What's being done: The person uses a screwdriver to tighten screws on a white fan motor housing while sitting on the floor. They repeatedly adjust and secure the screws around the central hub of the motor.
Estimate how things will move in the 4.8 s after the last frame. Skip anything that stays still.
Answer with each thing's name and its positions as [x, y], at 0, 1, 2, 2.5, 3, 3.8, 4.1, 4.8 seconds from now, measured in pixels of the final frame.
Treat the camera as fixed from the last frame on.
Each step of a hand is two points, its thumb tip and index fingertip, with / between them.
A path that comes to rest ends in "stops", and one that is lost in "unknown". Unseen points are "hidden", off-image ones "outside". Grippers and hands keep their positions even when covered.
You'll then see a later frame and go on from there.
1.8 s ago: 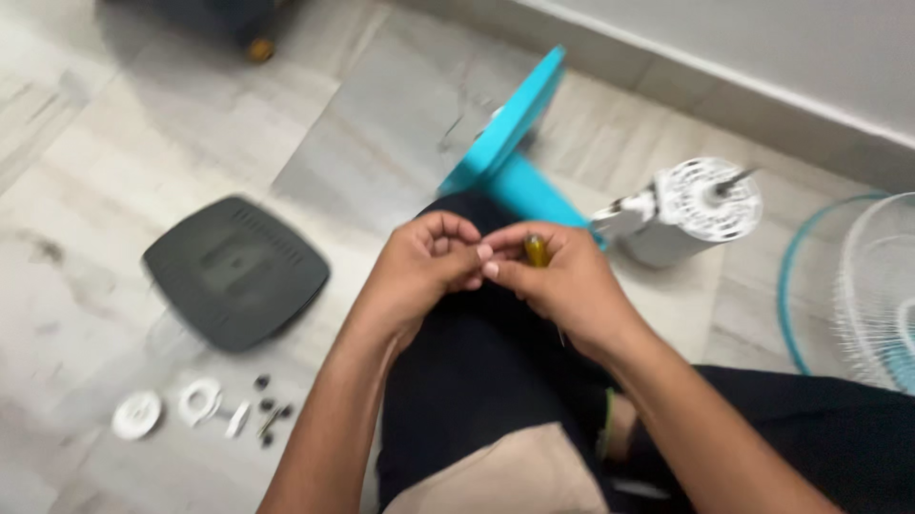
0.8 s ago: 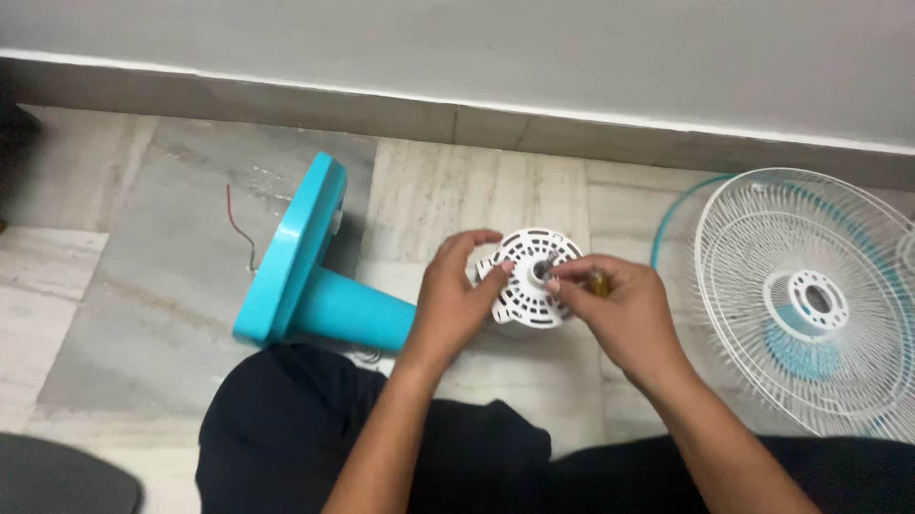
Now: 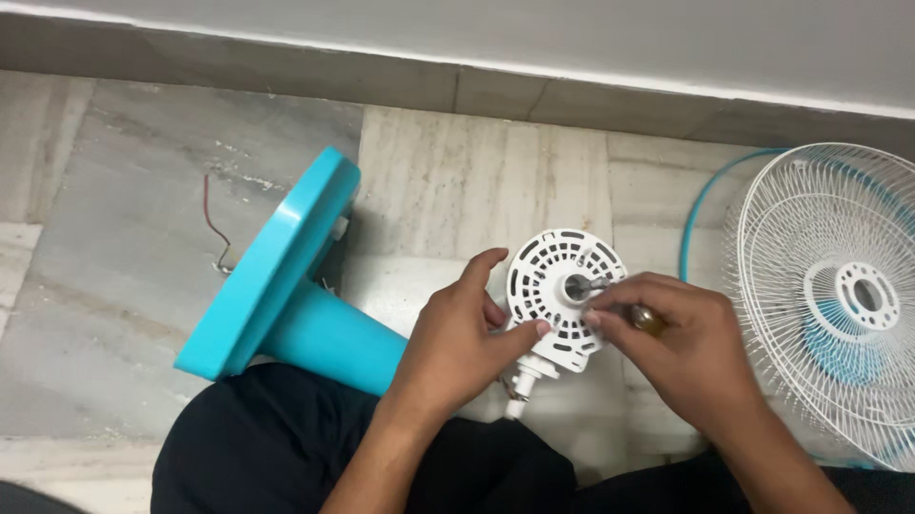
yellow-handled screwdriver: [645, 320] [595, 345] [592, 346] [641, 346] [655, 316] [642, 295] [642, 297] [619, 296]
left hand: [547, 332]/[503, 254] [535, 378]/[494, 257] stops
right hand: [593, 322]/[590, 307] [573, 326]/[566, 305] [576, 333]/[562, 303] [604, 317]/[601, 290] [671, 288]/[650, 294] [617, 305]/[646, 276] [608, 307]/[640, 276] [606, 294]/[622, 246]

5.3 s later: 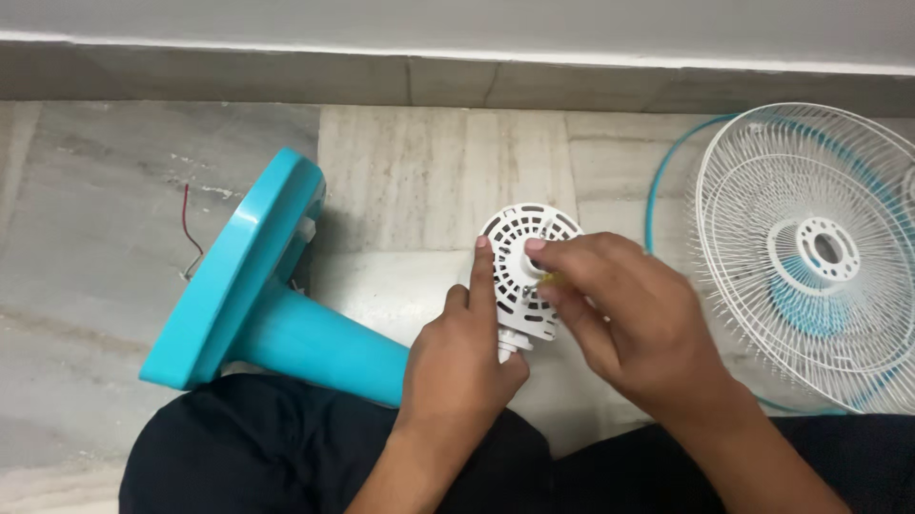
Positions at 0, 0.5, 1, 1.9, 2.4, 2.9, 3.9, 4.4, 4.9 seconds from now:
yellow-handled screwdriver: [548, 277] hidden hidden [571, 270] [558, 275] [560, 271] stops
right hand: [539, 285]/[532, 236] [536, 301]/[518, 245] [543, 292]/[528, 233] [589, 282]/[572, 238] [573, 285]/[549, 241] [565, 305]/[535, 267] [570, 277]/[556, 231] [559, 284]/[552, 246] [569, 280]/[553, 238]

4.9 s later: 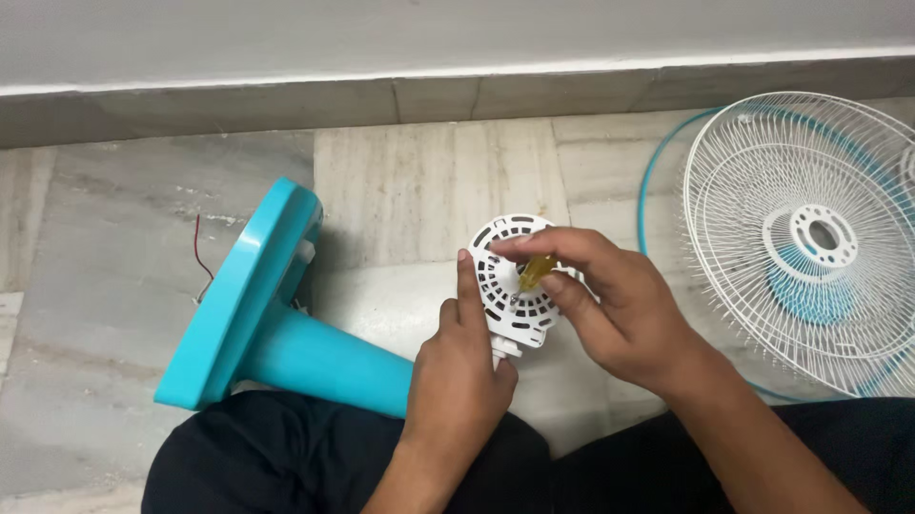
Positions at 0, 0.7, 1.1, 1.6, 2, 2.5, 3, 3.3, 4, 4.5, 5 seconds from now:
right hand: [543, 283]/[523, 244] [515, 294]/[524, 251] [522, 288]/[517, 234] [519, 291]/[517, 260] [533, 290]/[517, 227] [516, 292]/[510, 254] [529, 285]/[518, 250] [525, 283]/[530, 243] [517, 291]/[514, 263] [533, 283]/[515, 258] [517, 290]/[511, 241]

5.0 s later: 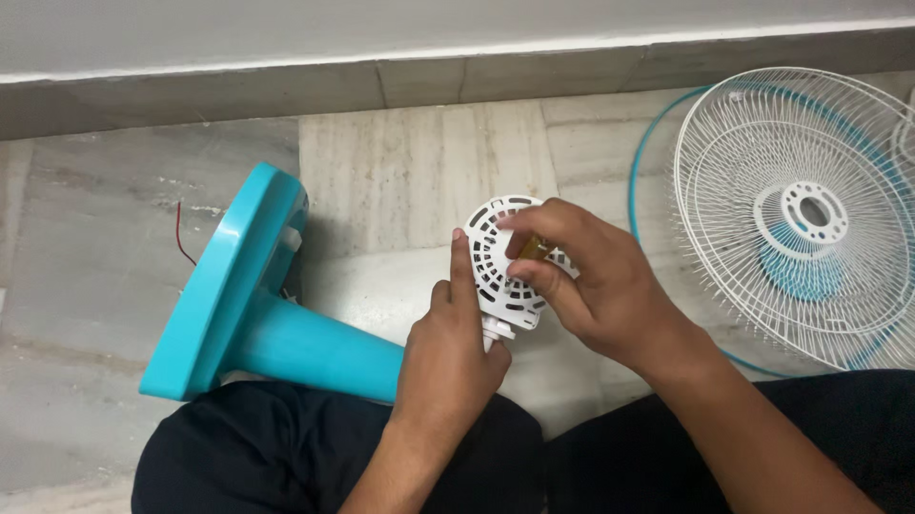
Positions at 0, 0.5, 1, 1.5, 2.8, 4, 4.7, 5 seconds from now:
right hand: [510, 270]/[502, 220] [528, 258]/[519, 240] [530, 258]/[502, 200] [510, 266]/[523, 222] [524, 263]/[504, 232] [517, 263]/[521, 228] [510, 273]/[511, 241] [516, 255]/[513, 213]

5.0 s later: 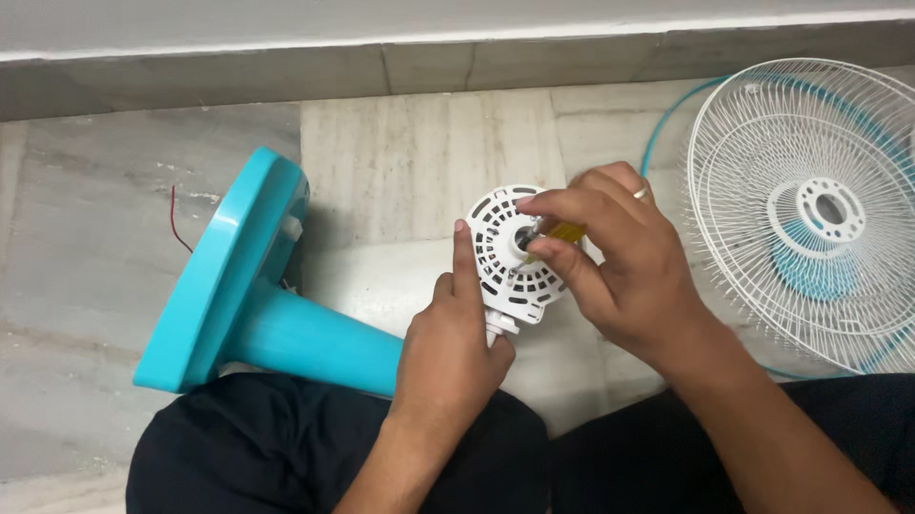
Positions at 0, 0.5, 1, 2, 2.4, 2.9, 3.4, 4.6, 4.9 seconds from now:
yellow-handled screwdriver: [558, 236] [548, 240] [550, 245] [540, 243] [540, 237] [529, 251] [542, 239] [540, 244] [533, 246]
right hand: [528, 248]/[527, 203] [537, 260]/[514, 219] [539, 269]/[523, 239] [519, 264]/[520, 235] [527, 251]/[505, 190] [505, 272]/[519, 240] [539, 247]/[514, 202] [520, 271]/[528, 239] [534, 266]/[506, 203]

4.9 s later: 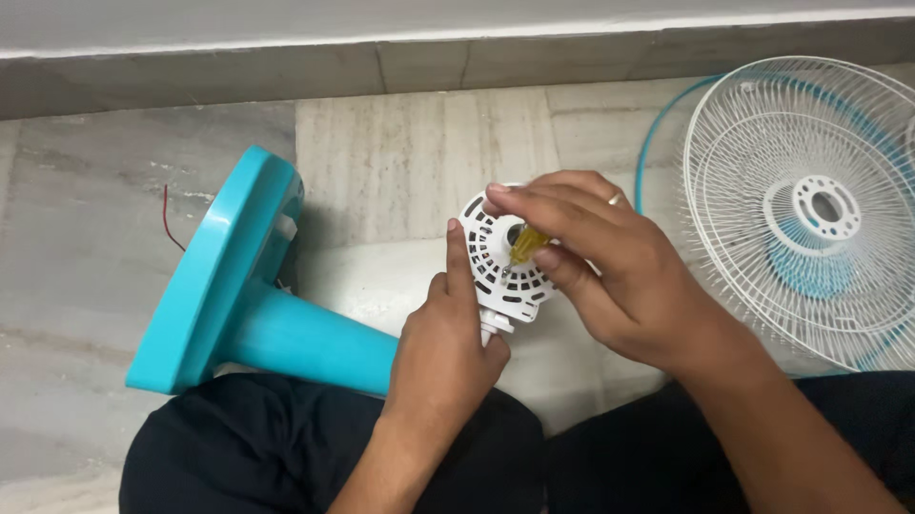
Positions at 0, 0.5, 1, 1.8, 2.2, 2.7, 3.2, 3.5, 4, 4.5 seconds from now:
yellow-handled screwdriver: [529, 243] [540, 236] [549, 243] [544, 236] [569, 210] [569, 230] [559, 236] [545, 242] stops
right hand: [530, 263]/[502, 200] [520, 262]/[534, 233] [545, 261]/[512, 226] [507, 265]/[543, 227] [560, 235]/[564, 203] [538, 263]/[547, 231] [531, 261]/[539, 201] [544, 255]/[523, 211] [512, 265]/[513, 214] [522, 262]/[521, 232]

